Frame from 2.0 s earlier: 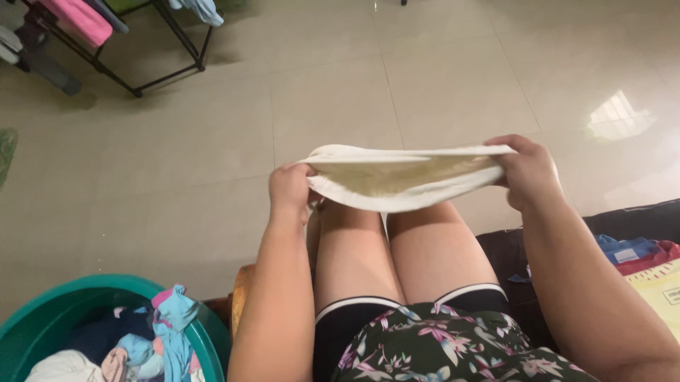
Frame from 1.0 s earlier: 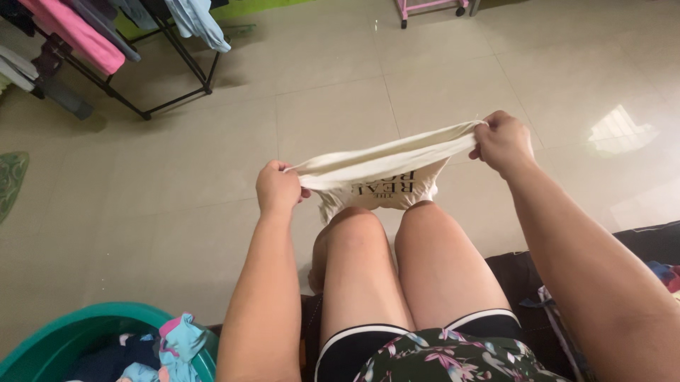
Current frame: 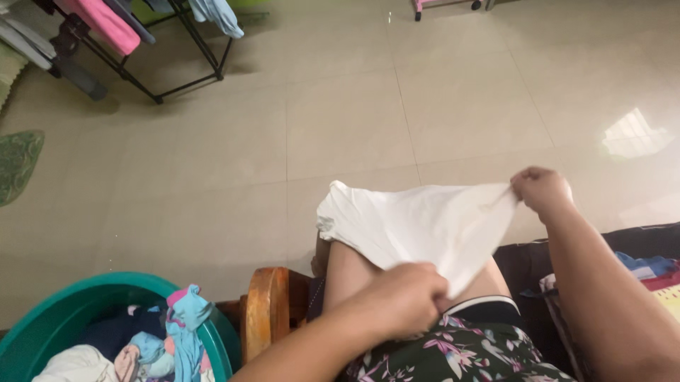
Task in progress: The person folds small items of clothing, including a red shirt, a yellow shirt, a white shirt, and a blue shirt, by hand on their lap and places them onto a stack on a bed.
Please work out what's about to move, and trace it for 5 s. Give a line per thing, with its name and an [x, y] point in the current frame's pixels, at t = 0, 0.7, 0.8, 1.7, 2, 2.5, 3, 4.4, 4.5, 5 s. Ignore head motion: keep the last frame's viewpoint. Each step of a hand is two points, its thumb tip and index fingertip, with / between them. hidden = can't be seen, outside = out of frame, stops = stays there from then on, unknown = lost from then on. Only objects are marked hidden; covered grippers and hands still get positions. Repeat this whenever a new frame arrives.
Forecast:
white T-shirt with black lettering: [420, 226] [382, 218] [410, 217] [403, 205] [410, 247] [410, 222] [403, 227] [405, 240] [406, 237] [399, 233]
left hand: [432, 306]/[438, 309] [429, 254]/[429, 219] [398, 238]/[403, 204] [318, 246]/[323, 236] [329, 312]/[346, 311] [328, 218]/[328, 201] [328, 251]/[302, 226] [318, 299]/[302, 260] [328, 289]/[312, 251] [374, 212]/[343, 193]
right hand: [515, 183]/[515, 184] [446, 247]/[440, 236] [453, 222]/[446, 216] [504, 189]/[499, 186] [525, 253]/[519, 252] [495, 187]/[481, 192] [492, 233]/[480, 229] [515, 256]/[517, 234] [508, 249]/[514, 218] [408, 210]/[434, 183]

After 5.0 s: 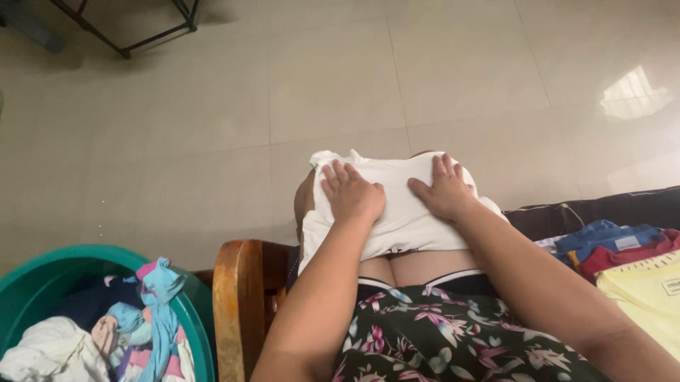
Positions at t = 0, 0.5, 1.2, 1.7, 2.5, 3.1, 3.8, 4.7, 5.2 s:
white T-shirt with black lettering: [398, 207] [396, 210] [393, 212] [386, 216] [379, 207] [383, 210] [405, 197] [408, 217] [391, 221]
left hand: [374, 184]/[343, 164] [331, 185]/[313, 183] [329, 191]/[329, 198] [339, 203]/[344, 199] [312, 173]/[320, 169] [316, 178]/[305, 170] [337, 150]/[315, 143] [315, 196]/[315, 189] [323, 227]/[309, 218]
right hand: [410, 183]/[439, 156] [424, 173]/[451, 143] [383, 166]/[385, 154] [390, 150]/[387, 142] [370, 133]/[366, 126] [357, 144]/[355, 134] [440, 155]/[463, 154] [494, 192]/[489, 183] [455, 203]/[443, 191]

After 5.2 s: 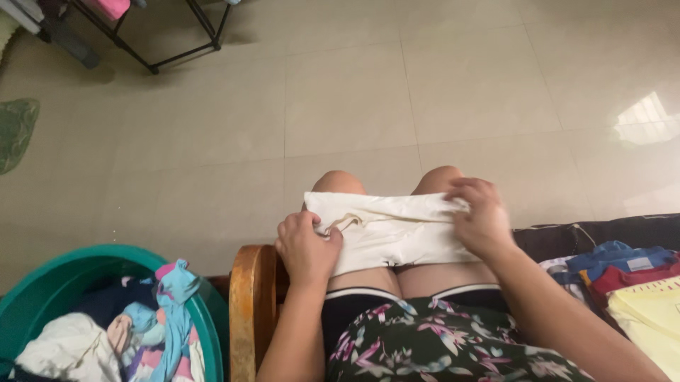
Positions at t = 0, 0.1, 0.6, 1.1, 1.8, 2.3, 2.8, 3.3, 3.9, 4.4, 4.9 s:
white T-shirt with black lettering: [398, 228] [394, 230] [397, 230] [400, 230] [383, 230] [341, 235] [336, 242] [357, 221] [397, 207] [605, 219] outside
left hand: [332, 232]/[318, 223] [326, 227]/[318, 225] [325, 226]/[326, 228] [340, 217]/[313, 195] [297, 179]/[314, 176] [332, 218]/[328, 204] [314, 245]/[307, 220] [338, 226]/[348, 217] [376, 192]/[404, 184] [493, 149]/[570, 148] outside
right hand: [461, 212]/[450, 201] [425, 213]/[418, 202] [439, 227]/[466, 196] [474, 213]/[486, 207] [439, 193]/[442, 181] [357, 215]/[353, 197] [359, 217]/[365, 208] [381, 206]/[371, 209] [430, 252]/[409, 247] [626, 295]/[647, 261] outside

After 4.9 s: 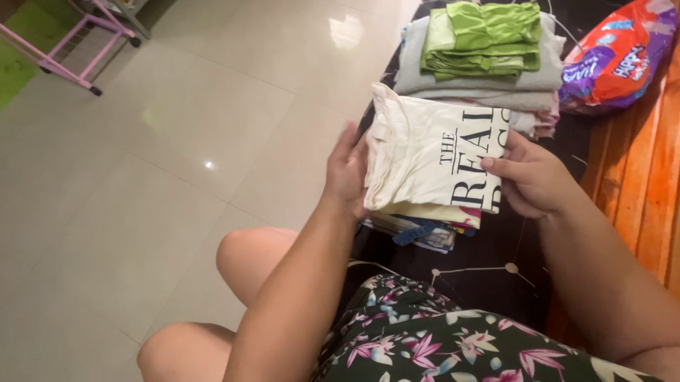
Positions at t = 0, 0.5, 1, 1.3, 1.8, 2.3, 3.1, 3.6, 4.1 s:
white T-shirt with black lettering: [438, 156] [441, 174] [451, 173] [455, 167] [436, 171] stops
left hand: [352, 122]/[400, 119] [393, 178]/[386, 135] [442, 174]/[438, 139] [444, 175]/[440, 139] [337, 191]/[320, 150] [152, 367]/[78, 353] outside outside unknown
right hand: [484, 163]/[472, 133] [490, 184]/[504, 150] [437, 202]/[471, 149] [442, 201]/[472, 148] [340, 209]/[332, 148] [173, 346]/[91, 325] outside outside outside/[90, 345]

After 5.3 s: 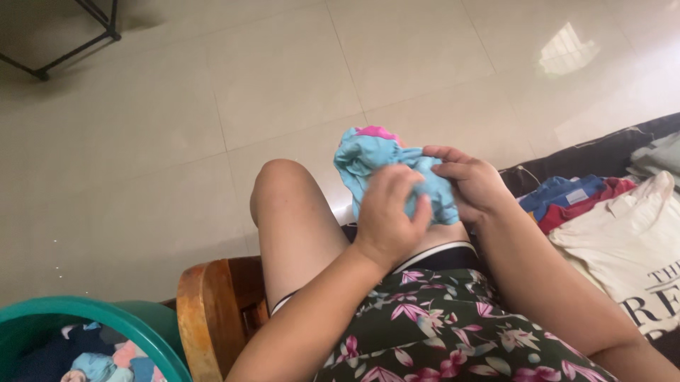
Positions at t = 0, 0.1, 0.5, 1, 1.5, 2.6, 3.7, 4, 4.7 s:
light blue shirt with pink trim: [388, 170] [382, 173] [369, 168] [376, 194] [341, 148] [400, 166] [402, 140] [412, 152] [449, 155]
left hand: [426, 198]/[419, 177] [438, 208]/[430, 189] [401, 192]/[391, 187] [368, 176]/[363, 183] [245, 142]/[268, 122] [490, 228]/[461, 237] [335, 104]/[346, 91] [340, 114]/[349, 104] [338, 128]/[343, 119]
right hand: [435, 167]/[423, 151] [425, 163]/[412, 149] [400, 155]/[390, 137] [383, 189]/[388, 188] [447, 170]/[443, 172] [379, 151]/[374, 154] [358, 121]/[354, 124] [385, 110]/[379, 114] [416, 159]/[409, 162]

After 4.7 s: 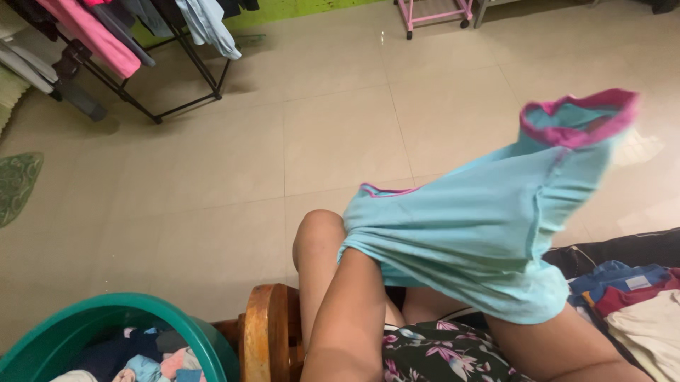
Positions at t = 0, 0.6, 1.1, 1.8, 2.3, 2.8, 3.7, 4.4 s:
light blue shirt with pink trim: [483, 218] [463, 224] [486, 261] [435, 217] [425, 188] [435, 119] [401, 218] [441, 202]
left hand: [379, 184]/[383, 177] [346, 182]/[346, 170] [484, 318]/[492, 311] [346, 156]/[359, 154] [271, 148]/[282, 150] [247, 99]/[190, 31] [415, 238]/[399, 219] [360, 191]/[364, 191]
right hand: [450, 219]/[443, 221] [495, 148]/[486, 148] [461, 165]/[455, 167] [478, 215]/[465, 217] [622, 157]/[603, 154] unknown

